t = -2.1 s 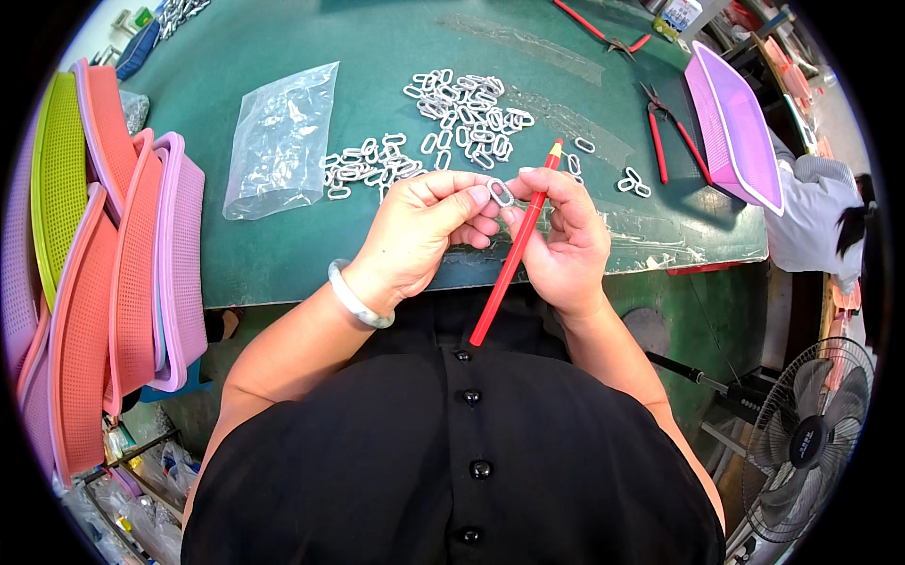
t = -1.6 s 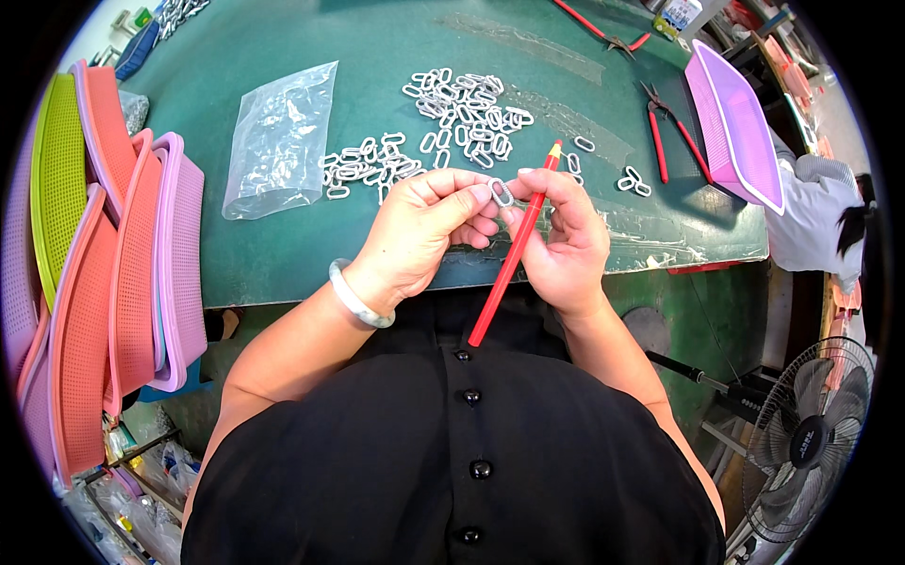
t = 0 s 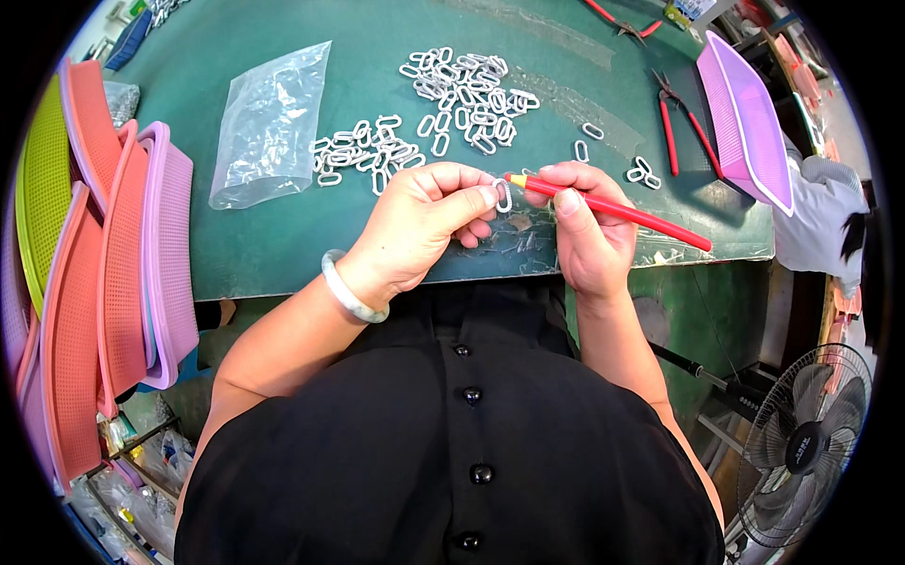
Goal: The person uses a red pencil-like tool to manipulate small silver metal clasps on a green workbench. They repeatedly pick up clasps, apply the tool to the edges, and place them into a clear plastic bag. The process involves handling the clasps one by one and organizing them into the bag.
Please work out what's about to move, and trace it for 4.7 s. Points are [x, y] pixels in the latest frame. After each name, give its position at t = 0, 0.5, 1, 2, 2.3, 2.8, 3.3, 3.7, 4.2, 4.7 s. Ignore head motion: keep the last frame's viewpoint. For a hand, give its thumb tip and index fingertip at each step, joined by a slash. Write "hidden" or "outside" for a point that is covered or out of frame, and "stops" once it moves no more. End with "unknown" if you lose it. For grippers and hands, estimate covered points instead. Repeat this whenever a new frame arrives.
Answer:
red pencil with yellow tip: [612, 209] [612, 210] [614, 214] [607, 224] stops
right hand: [563, 196]/[550, 174] [560, 191]/[548, 176] [556, 194]/[546, 177] [539, 204]/[532, 189] [536, 203]/[532, 190] unknown

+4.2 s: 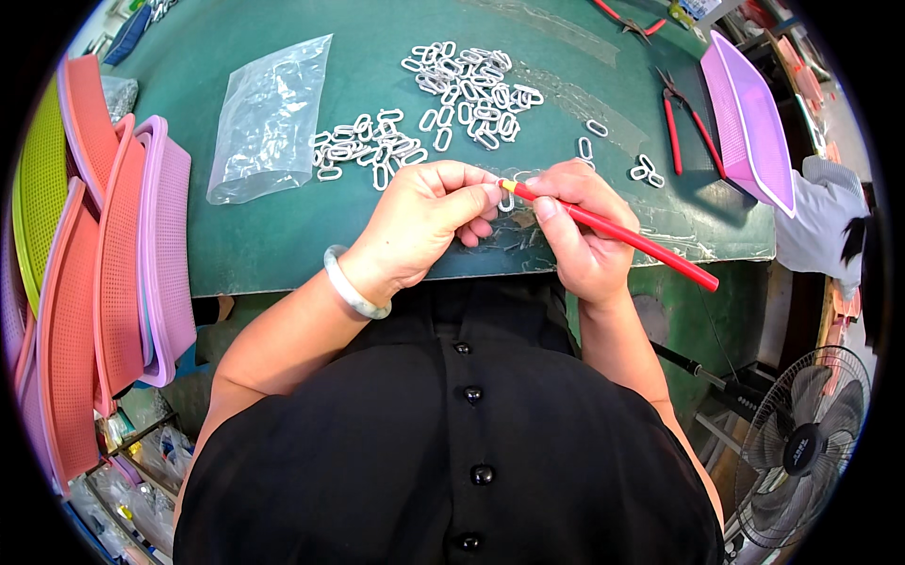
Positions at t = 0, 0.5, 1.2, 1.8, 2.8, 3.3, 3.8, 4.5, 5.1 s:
red pencil with yellow tip: [612, 229] [615, 227] [624, 224] [581, 243] [567, 247] [563, 249] [566, 250] [598, 244] [589, 239]
right hand: [540, 199]/[537, 188] [543, 198]/[539, 188] [571, 184]/[564, 157] [515, 213]/[530, 169] [513, 205]/[532, 166] [515, 206]/[529, 167] [526, 197]/[530, 174] [551, 187]/[550, 168] [520, 206]/[533, 163]

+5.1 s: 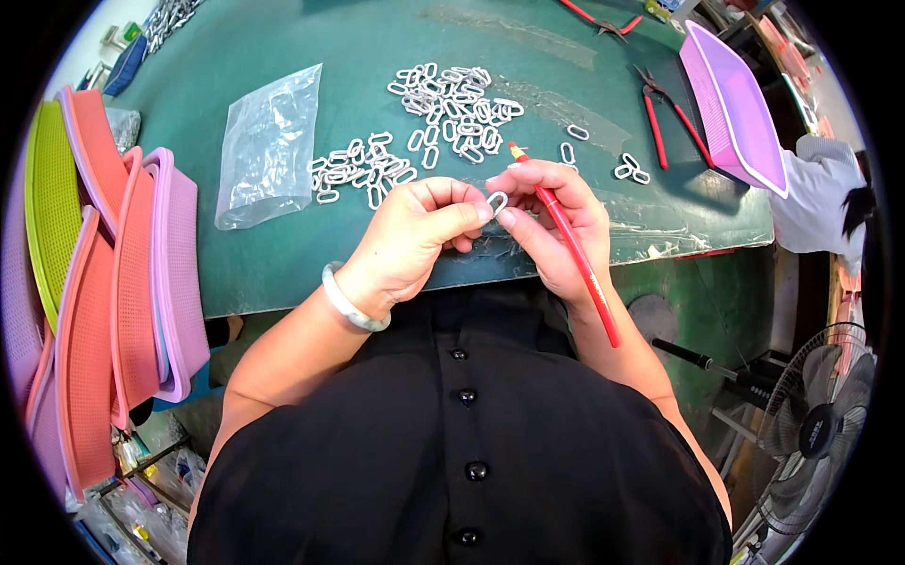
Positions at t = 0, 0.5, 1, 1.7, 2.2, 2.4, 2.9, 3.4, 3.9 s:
right hand: [505, 215]/[513, 173] [508, 213]/[513, 170] [514, 210]/[514, 168] [518, 210]/[516, 167] [515, 210]/[515, 166] [516, 210]/[513, 168] [516, 211]/[513, 170] [515, 213]/[512, 171] [520, 203]/[518, 159]

